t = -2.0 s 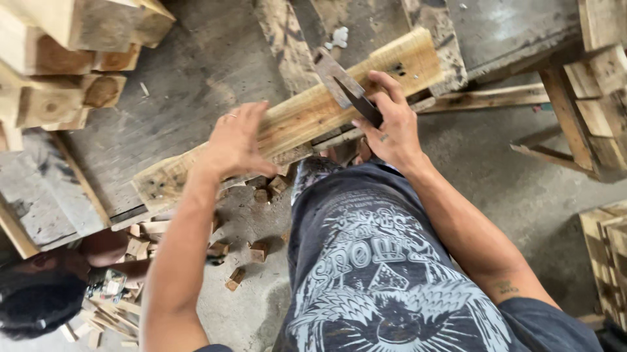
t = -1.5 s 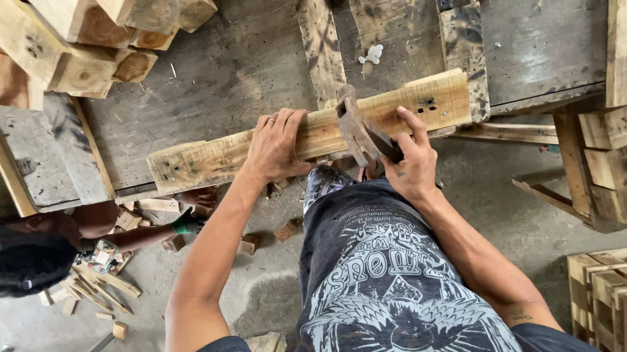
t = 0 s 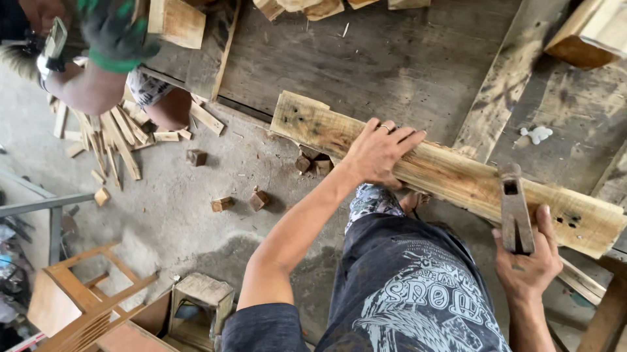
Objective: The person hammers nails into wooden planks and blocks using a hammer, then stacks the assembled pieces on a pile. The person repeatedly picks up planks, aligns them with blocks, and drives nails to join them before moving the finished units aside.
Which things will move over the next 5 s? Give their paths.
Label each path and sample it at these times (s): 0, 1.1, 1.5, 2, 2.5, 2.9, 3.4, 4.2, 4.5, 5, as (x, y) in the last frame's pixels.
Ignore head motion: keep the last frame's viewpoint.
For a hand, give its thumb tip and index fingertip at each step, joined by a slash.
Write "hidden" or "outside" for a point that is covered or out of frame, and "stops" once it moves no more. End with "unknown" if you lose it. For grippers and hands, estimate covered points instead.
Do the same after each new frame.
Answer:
claw hammer: (516, 217) (485, 258) (486, 266) (501, 264) (499, 265) (510, 258) (498, 229) (510, 260) (499, 257) outside
wooden plank with blocks attached: (441, 174) (425, 165) (425, 165) (425, 165) (425, 165) (425, 165) (425, 165) (418, 160) stops
metal nail: hidden hidden hidden (477, 55) (434, 163) (437, 167) (440, 172) stops
left hand: (397, 190)/(424, 129) outside outside (470, 78)/(485, 64) (434, 165)/(439, 159) (436, 166)/(441, 164) (429, 170)/(446, 167) (404, 181)/(428, 130) (403, 183)/(426, 130) (408, 185)/(427, 133)
right hand: (500, 228)/(519, 223) (466, 260)/(490, 249) (451, 269)/(481, 262) (469, 273)/(478, 267) (463, 274)/(471, 270) (475, 273)/(491, 259) (472, 252)/(497, 241) (479, 272)/(493, 262) (470, 270)/(481, 266) outside/(589, 345)

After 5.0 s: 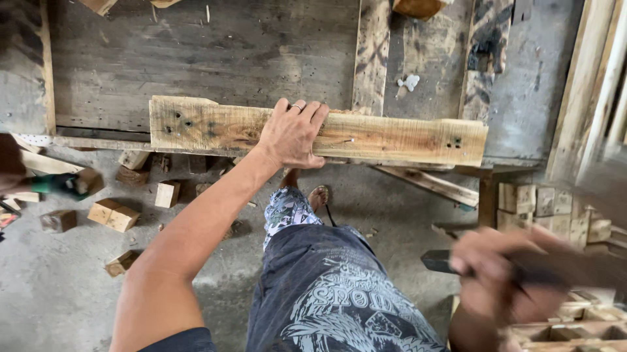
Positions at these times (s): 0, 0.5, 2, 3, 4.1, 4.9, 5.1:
claw hammer: (549, 268) (581, 243) (431, 167) (522, 224) (378, 201) (392, 181) (393, 178)
metal nail: hidden hidden hidden hidden hidden (314, 73) (313, 114)
left hand: (321, 162)/(321, 107) (320, 164)/(320, 109) (321, 160)/(321, 107) (315, 158)/(332, 102) outside (324, 78)/(320, 81) (326, 118)/(322, 114)
right hand: (492, 254)/(506, 233) (518, 226)/(524, 206) (418, 198)/(433, 187) (407, 203)/(416, 194) (362, 220)/(378, 206) (376, 203)/(384, 202) (376, 201)/(385, 200)

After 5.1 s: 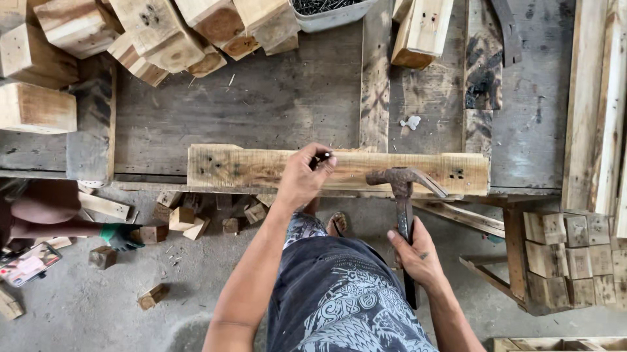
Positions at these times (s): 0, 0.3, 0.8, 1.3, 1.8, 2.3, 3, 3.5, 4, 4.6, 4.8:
claw hammer: (404, 210) (413, 201) (382, 181) (396, 183) (390, 178) (419, 164) (378, 177) (364, 173) (450, 251) (505, 253) (521, 232)
wooden plank with blocks attached: (339, 170) (339, 170) (339, 170) (339, 170) (326, 170) (323, 169) stops
metal nail: (324, 155) (335, 156) (338, 159) (344, 158) hidden hidden hidden hidden hidden hidden hidden
metal nail: hidden hidden hidden hidden hidden hidden hidden hidden (411, 146) (458, 156) (459, 156)
left hand: (336, 159)/(333, 155) (339, 158)/(340, 151) (337, 163)/(345, 152) (341, 164)/(347, 153) (304, 144)/(299, 148) (305, 141)/(301, 143) (303, 140)/(301, 137) (296, 144)/(297, 132) (405, 142)/(405, 137) (453, 154)/(455, 152) (451, 155)/(454, 152)
right hand: (389, 233)/(398, 232) (396, 231)/(406, 225) (383, 213)/(397, 205) (395, 215)/(408, 205) (395, 197)/(408, 195) (415, 194)/(426, 190) (385, 201)/(397, 193) (368, 200)/(378, 192) (426, 264)/(434, 266) (472, 266)/(479, 267) (487, 248)/(496, 248)

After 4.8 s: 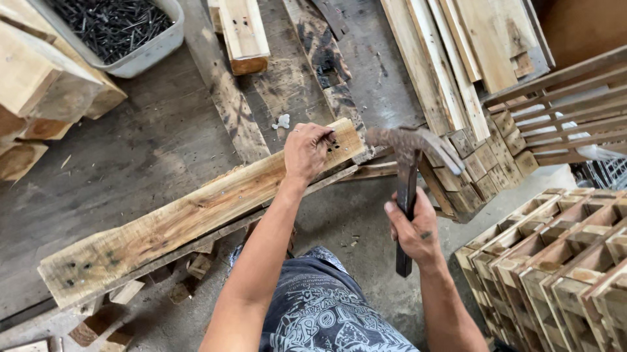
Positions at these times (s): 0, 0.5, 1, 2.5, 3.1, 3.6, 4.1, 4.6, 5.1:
claw hammer: (407, 178) (399, 151) (364, 158) (430, 200) (489, 221) (460, 242) (388, 185) (452, 264) (388, 199)
wooden plank with blocks attached: (208, 208) (208, 208) (208, 208) (220, 211) (214, 214) (212, 209) (210, 210) (208, 215) (207, 215)
metal nail: (328, 138) (328, 138) (325, 139) (333, 152) stops
left hand: (330, 136)/(331, 132) (325, 138)/(329, 135) (327, 143)/(330, 138) (306, 198)/(305, 150) (306, 192)/(298, 150) (305, 189)/(297, 142) (300, 178)/(297, 135) (302, 186)/(300, 143) (296, 182)/(298, 143)
right hand: (389, 204)/(395, 200) (378, 178)/(390, 170) (370, 182)/(383, 177) (411, 214)/(411, 211) (415, 204)/(424, 193) (399, 202)/(405, 199) (380, 199)/(391, 194) (410, 227)/(410, 225) (382, 178)/(390, 183)

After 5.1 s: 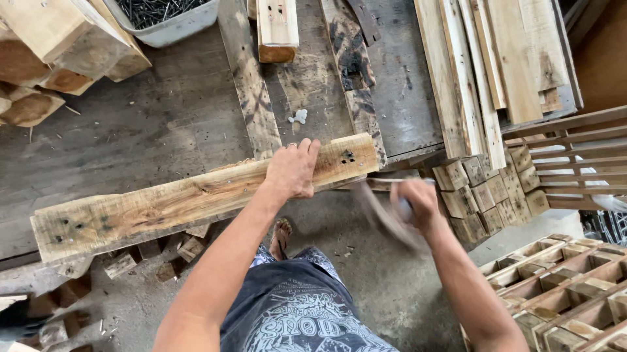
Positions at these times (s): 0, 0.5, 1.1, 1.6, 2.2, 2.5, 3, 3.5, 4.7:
claw hammer: (394, 213) (380, 179) (457, 208) (458, 176) (505, 248) (418, 170) (430, 181) (521, 246) (401, 202)
wooden plank with blocks attached: (210, 197) (208, 194) (210, 193) (208, 197) (209, 198) (206, 197) (206, 201) (206, 201) (230, 194)
left hand: (303, 180)/(312, 141) (300, 176)/(310, 139) (300, 179)/(308, 148) (304, 183)/(311, 149) (307, 184)/(313, 152) (309, 192)/(316, 153) (308, 190)/(316, 149) (312, 194)/(319, 150) outside
right hand: (391, 191)/(398, 197) (397, 184)/(403, 182) (419, 210)/(423, 201) (423, 211)/(425, 208) (500, 271)/(508, 263) (396, 199)/(404, 199) (395, 207)/(402, 208) (450, 231)/(457, 234) (376, 232)/(384, 235)

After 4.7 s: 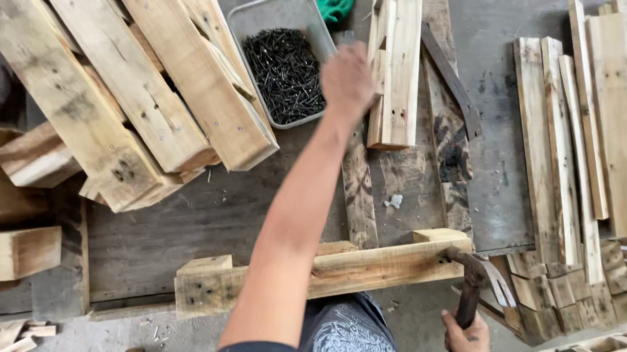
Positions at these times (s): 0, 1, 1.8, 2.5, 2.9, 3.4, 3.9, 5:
claw hammer: (473, 286) outside (492, 284) (475, 270) (452, 268) (347, 285) (348, 282) (343, 282)
wooden plank with blocks attached: (327, 276) (327, 276) (327, 276) (319, 251) (345, 248) stops
metal nail: hidden hidden (349, 250) (315, 271) outside (255, 351) (174, 299) (193, 243)
left hand: (361, 71)/(356, 69) (317, 63)/(326, 70) (340, 262)/(339, 256) (325, 272)/(327, 268) outside (252, 335)/(255, 325) (185, 293)/(183, 288) (196, 243)/(200, 238)
right hand: (442, 311)/(451, 316) outside (472, 307)/(475, 303) (457, 282)/(466, 288) (426, 286)/(433, 289) (338, 306)/(345, 299) (337, 305)/(346, 306) (330, 306)/(337, 301)

